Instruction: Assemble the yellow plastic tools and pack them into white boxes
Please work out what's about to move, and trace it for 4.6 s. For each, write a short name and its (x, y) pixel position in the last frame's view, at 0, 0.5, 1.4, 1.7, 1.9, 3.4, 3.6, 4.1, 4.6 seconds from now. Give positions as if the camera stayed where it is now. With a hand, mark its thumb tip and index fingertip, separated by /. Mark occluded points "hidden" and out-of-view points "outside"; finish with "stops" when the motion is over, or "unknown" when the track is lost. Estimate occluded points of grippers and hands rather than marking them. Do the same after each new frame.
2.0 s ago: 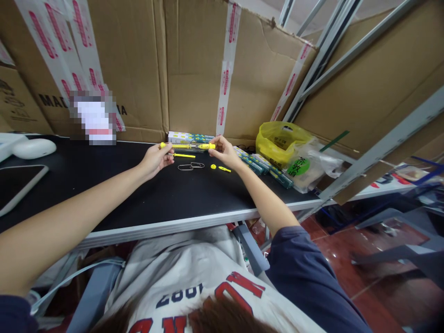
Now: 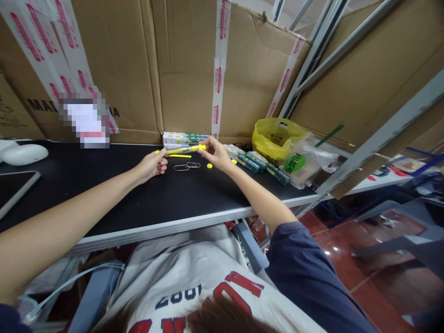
yellow and clear syringe-like tool: (181, 150) (183, 151) (178, 145) (180, 145) (181, 146) (165, 167) (166, 166) stops
bent metal wire clip: (194, 165) (194, 165) (194, 165) (194, 165) (194, 165) (191, 164) (191, 163) (191, 164) (192, 155)
left hand: (171, 148)/(168, 156) (169, 149)/(170, 158) (159, 139)/(159, 148) (160, 142)/(160, 152) (160, 142)/(160, 152) (178, 150)/(181, 148) (180, 150)/(184, 148) (184, 154)/(179, 153) (180, 156)/(180, 158)
right hand: (197, 151)/(201, 147) (195, 151)/(200, 147) (200, 151)/(204, 146) (201, 148)/(206, 145) (200, 149)/(205, 146) (192, 160)/(188, 158) (196, 167)/(194, 168) (195, 167)/(193, 168) (196, 158)/(193, 157)

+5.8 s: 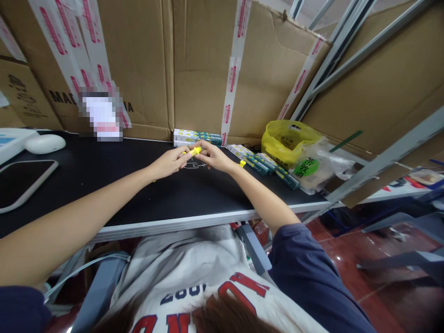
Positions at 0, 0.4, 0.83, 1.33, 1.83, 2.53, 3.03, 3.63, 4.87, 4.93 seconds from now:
yellow and clear syringe-like tool: (178, 163) (179, 162) (175, 170) (175, 174) (172, 176) (176, 169) (176, 169) (174, 169) (177, 161) (177, 160)
left hand: (194, 156)/(189, 160) (193, 155)/(189, 158) (192, 156)/(189, 159) (194, 158)/(191, 163) (197, 158)/(192, 164) (191, 147)/(190, 155) (189, 148)/(191, 158) (189, 147)/(191, 157) (192, 145)/(188, 150) (192, 147)/(188, 150)
right hand: (194, 156)/(192, 150) (195, 156)/(191, 147) (198, 153)/(193, 146) (196, 154)/(190, 150) (193, 156)/(189, 154) (185, 147)/(195, 150) (188, 148)/(198, 148) (190, 150)/(199, 146) (190, 157)/(198, 151) (189, 155)/(198, 148)

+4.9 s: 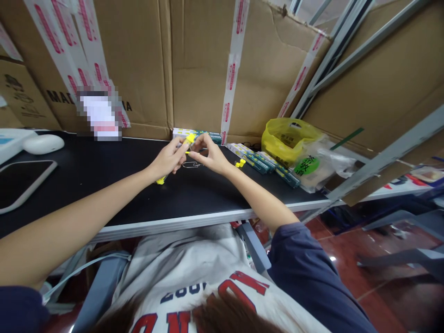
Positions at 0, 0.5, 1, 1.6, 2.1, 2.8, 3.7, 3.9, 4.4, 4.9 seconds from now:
yellow and clear syringe-like tool: (176, 159) (184, 156) (186, 158) (204, 148) (211, 146) (212, 146) (212, 146) (216, 145) stops
bent metal wire clip: (194, 146) (195, 147) (203, 145) (211, 143) (216, 140) (215, 140) (216, 141) (221, 139) stops
left hand: (191, 146)/(188, 149) (192, 148)/(186, 151) (195, 150)/(190, 155) (203, 160)/(201, 160) (203, 167)/(202, 163) (205, 175)/(201, 174) (203, 174)/(195, 171) (202, 171)/(195, 169) (201, 173)/(194, 175) (206, 171)/(200, 175)
right hand: (188, 154)/(197, 147) (191, 153)/(190, 145) (195, 141)/(187, 141) (216, 122)/(206, 126) (220, 120)/(213, 131) (217, 122)/(212, 129) (217, 122)/(216, 129) (225, 120)/(221, 127) (228, 119)/(226, 126) (224, 119)/(223, 127)

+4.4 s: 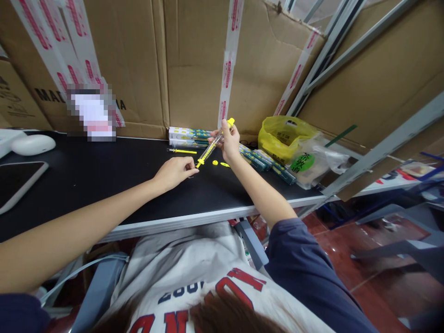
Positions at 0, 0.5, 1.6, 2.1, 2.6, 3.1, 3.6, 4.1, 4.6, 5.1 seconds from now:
yellow and clear syringe-like tool: (216, 142) (213, 143) (209, 140) (223, 138) (221, 139) (220, 139) (215, 142) (196, 154) (191, 153) (190, 151)
bent metal wire clip: (220, 137) (218, 137) (214, 136) (229, 134) (226, 136) (225, 135) hidden hidden hidden hidden
left hand: (198, 172)/(191, 174) (203, 170)/(198, 174) (197, 166)/(187, 164) (203, 174)/(194, 175) (201, 170)/(192, 172) (200, 168)/(192, 170) (201, 170)/(192, 172) (198, 163)/(192, 162) (191, 157)/(190, 159) (188, 157)/(187, 156)
right hand: (224, 117)/(223, 124) (221, 117)/(219, 126) (217, 119)/(213, 129) (239, 109)/(231, 121) (236, 111)/(228, 121) (234, 114)/(225, 120) (226, 118)/(216, 127) (198, 132)/(197, 139) (207, 128)/(201, 138) (210, 128)/(210, 136)

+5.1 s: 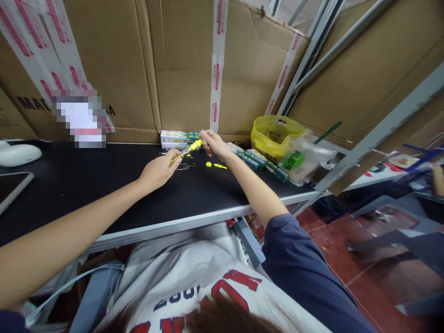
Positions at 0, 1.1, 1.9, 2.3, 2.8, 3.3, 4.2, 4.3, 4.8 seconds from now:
yellow and clear syringe-like tool: (182, 154) (162, 143) (164, 154) (166, 155) (161, 153) (162, 163) (160, 171) (160, 171) (163, 173)
long white and teal printed box: (185, 147) (195, 145) (199, 160) (202, 161) (213, 159) (218, 152) (214, 156) (213, 156) (209, 164)
left hand: (180, 160)/(180, 159) (165, 144)/(166, 139) (177, 155)/(175, 150) (182, 160)/(178, 155) (175, 154)/(171, 153) (176, 159)/(175, 165) (178, 164)/(179, 157) (178, 164)/(181, 158) (179, 169)/(185, 163)
right hand: (201, 129)/(202, 137) (206, 153)/(203, 145) (191, 161)/(181, 149) (178, 163)/(183, 149) (187, 161)/(191, 154) (192, 157)/(191, 150) (188, 168)/(179, 158) (187, 168)/(178, 159) (185, 172)/(175, 166)

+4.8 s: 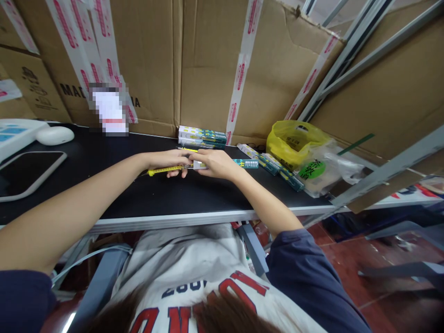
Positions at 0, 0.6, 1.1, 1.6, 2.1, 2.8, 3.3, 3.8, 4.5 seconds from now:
yellow and clear syringe-like tool: (179, 168) (197, 153) (194, 155) (196, 155) hidden hidden hidden hidden hidden
long white and teal printed box: (225, 165) (233, 160) (225, 166) (225, 167) (225, 166) (223, 166) (225, 164) (218, 165) (215, 162)
left hand: (195, 166)/(201, 161) (190, 154)/(183, 154) (199, 159)/(191, 155) (196, 162)/(192, 161) (196, 161)/(194, 158) (196, 161)/(195, 163) (195, 157)/(193, 158) (192, 159)/(192, 161) (191, 155)/(191, 152)
right hand: (199, 169)/(190, 162) (206, 160)/(201, 152) (199, 164)/(194, 157) (198, 166)/(196, 158) (198, 164)/(200, 154) (195, 166)/(198, 156) (197, 162)/(200, 152) (196, 168)/(196, 150) (200, 161)/(204, 154)

